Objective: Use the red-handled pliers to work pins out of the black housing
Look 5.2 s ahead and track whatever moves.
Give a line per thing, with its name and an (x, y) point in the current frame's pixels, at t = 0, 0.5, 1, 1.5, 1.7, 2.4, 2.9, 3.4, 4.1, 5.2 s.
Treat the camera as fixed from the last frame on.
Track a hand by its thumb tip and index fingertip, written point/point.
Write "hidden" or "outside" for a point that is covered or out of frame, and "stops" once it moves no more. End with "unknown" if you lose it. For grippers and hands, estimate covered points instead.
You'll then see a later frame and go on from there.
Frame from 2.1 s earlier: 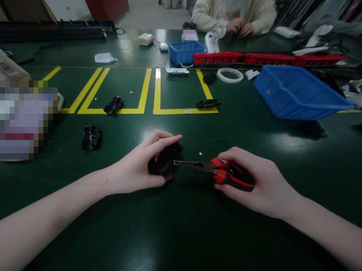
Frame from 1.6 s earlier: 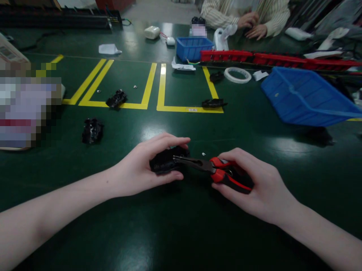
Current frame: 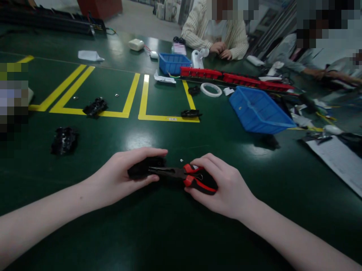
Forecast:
red-handled needle-nose pliers: (186, 175) (190, 173) (198, 169) (193, 173) (190, 175) (190, 175) (193, 177) (191, 177) stops
left hand: (157, 178)/(167, 152) (159, 181)/(167, 151) (158, 179)/(166, 151) (157, 178)/(166, 148) (157, 178)/(165, 150) (157, 180)/(166, 149) (157, 185)/(168, 151) (157, 187)/(170, 154) stops
right hand: (189, 185)/(190, 167) (193, 184)/(193, 160) (197, 182)/(197, 160) (194, 186)/(193, 166) (192, 190)/(190, 168) (194, 184)/(189, 166) (199, 188)/(192, 169) (197, 187)/(193, 168) (195, 189)/(191, 167) (199, 190)/(195, 167)

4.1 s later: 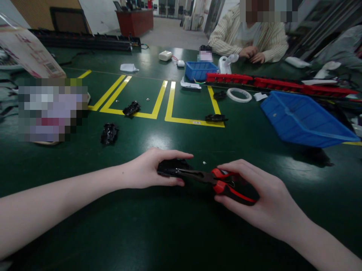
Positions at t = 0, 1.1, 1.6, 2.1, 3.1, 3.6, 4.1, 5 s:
red-handled needle-nose pliers: (216, 180) (214, 179) (215, 179) (216, 176) (223, 173) (222, 178) stops
black plastic housing: (173, 168) (174, 168) (175, 168) (175, 163) (181, 167) (179, 176) stops
left hand: (181, 185)/(195, 157) (183, 185)/(195, 155) (184, 185)/(197, 153) (184, 179)/(194, 145) (180, 189)/(196, 144) (183, 201)/(193, 160) stops
right hand: (219, 193)/(216, 170) (224, 194)/(219, 172) (227, 189)/(221, 170) (225, 181)/(223, 169) (226, 182)/(229, 166) (225, 188)/(226, 169) (228, 185)/(224, 167) (229, 185)/(224, 167)

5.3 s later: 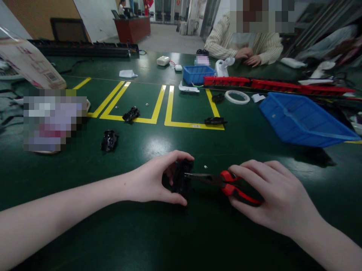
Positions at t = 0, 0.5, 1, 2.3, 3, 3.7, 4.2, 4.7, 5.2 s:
red-handled needle-nose pliers: (224, 181) (225, 182) (224, 183) (229, 179) (238, 196) (214, 142) (209, 147) (208, 151) (207, 151)
black plastic housing: (182, 178) (182, 178) (182, 180) (181, 181) (178, 167) (179, 152) (186, 163) (189, 167) (190, 164)
left hand: (186, 204)/(195, 160) (185, 203)/(195, 160) (188, 207)/(193, 161) (185, 208)/(197, 156) (174, 186)/(196, 154) (190, 164)/(195, 138) (198, 177)/(203, 167) (201, 183)/(199, 173) (201, 179)/(201, 169)
right hand: (233, 188)/(229, 170) (235, 189)/(229, 171) (234, 191)/(228, 172) (233, 185)/(229, 165) (238, 187)/(229, 171) (212, 135)/(203, 127) (206, 140)/(204, 137) (204, 145)/(204, 142) (204, 145)/(205, 143)

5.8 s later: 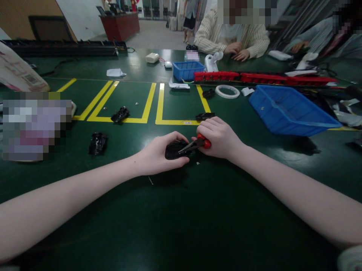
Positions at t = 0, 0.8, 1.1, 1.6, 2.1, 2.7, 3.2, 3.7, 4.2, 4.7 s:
red-handled needle-nose pliers: (199, 143) (200, 140) (200, 140) (200, 139) (199, 138) (197, 140) (202, 134) (203, 135) (207, 132) (203, 136)
black plastic housing: (178, 151) (176, 146) (176, 145) (174, 142) (173, 141) (174, 142) (174, 137) (178, 138) (181, 140) (178, 143)
left hand: (190, 160)/(189, 145) (186, 156)/(189, 137) (186, 155)/(188, 136) (182, 150)/(184, 135) (180, 147)/(183, 131) (181, 150)/(184, 134) (184, 149)/(183, 123) (186, 151)/(177, 113) (191, 160)/(186, 121) (191, 160)/(185, 131)
right hand: (195, 138)/(198, 138) (197, 137)/(198, 135) (196, 137)/(199, 137) (197, 134)/(201, 135) (196, 138)/(199, 133) (193, 141)/(198, 136) (198, 136)/(201, 131) (202, 136)/(204, 131) (207, 135)/(208, 131) (201, 138)/(203, 132)

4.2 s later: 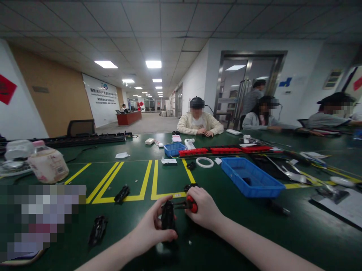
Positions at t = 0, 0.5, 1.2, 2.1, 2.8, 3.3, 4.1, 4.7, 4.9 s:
red-handled needle-nose pliers: (188, 204) (186, 208) (185, 208) (185, 210) (184, 209) (184, 210) (185, 213) (184, 215) (184, 216)
black plastic housing: (168, 215) (165, 219) (165, 219) (163, 217) (163, 216) (164, 218) (164, 222) (164, 227) (164, 227)
left hand: (177, 236)/(171, 195) (177, 236)/(170, 205) (177, 235)/(170, 203) (175, 231)/(169, 203) (175, 231)/(170, 203) (176, 234)/(172, 204) (176, 241)/(171, 205) (178, 248)/(173, 212) (179, 248)/(173, 214)
right hand: (189, 207)/(188, 203) (185, 210)/(185, 204) (184, 210)/(185, 204) (184, 212)/(185, 207) (183, 211)/(184, 205) (182, 212)/(183, 206) (184, 212)/(184, 209) stops

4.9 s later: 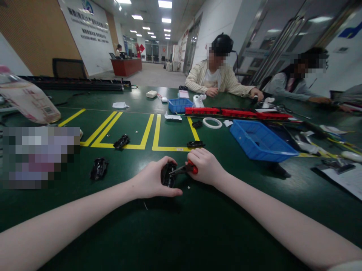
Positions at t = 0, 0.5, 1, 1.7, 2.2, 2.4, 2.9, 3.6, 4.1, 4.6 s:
left hand: (183, 193)/(178, 165) (181, 186)/(181, 162) (179, 198)/(181, 155) (180, 189)/(179, 163) (180, 187)/(181, 167) (180, 188)/(182, 167) (180, 187)/(182, 167) (179, 187)/(181, 166) (173, 188)/(180, 167) (173, 187)/(181, 164)

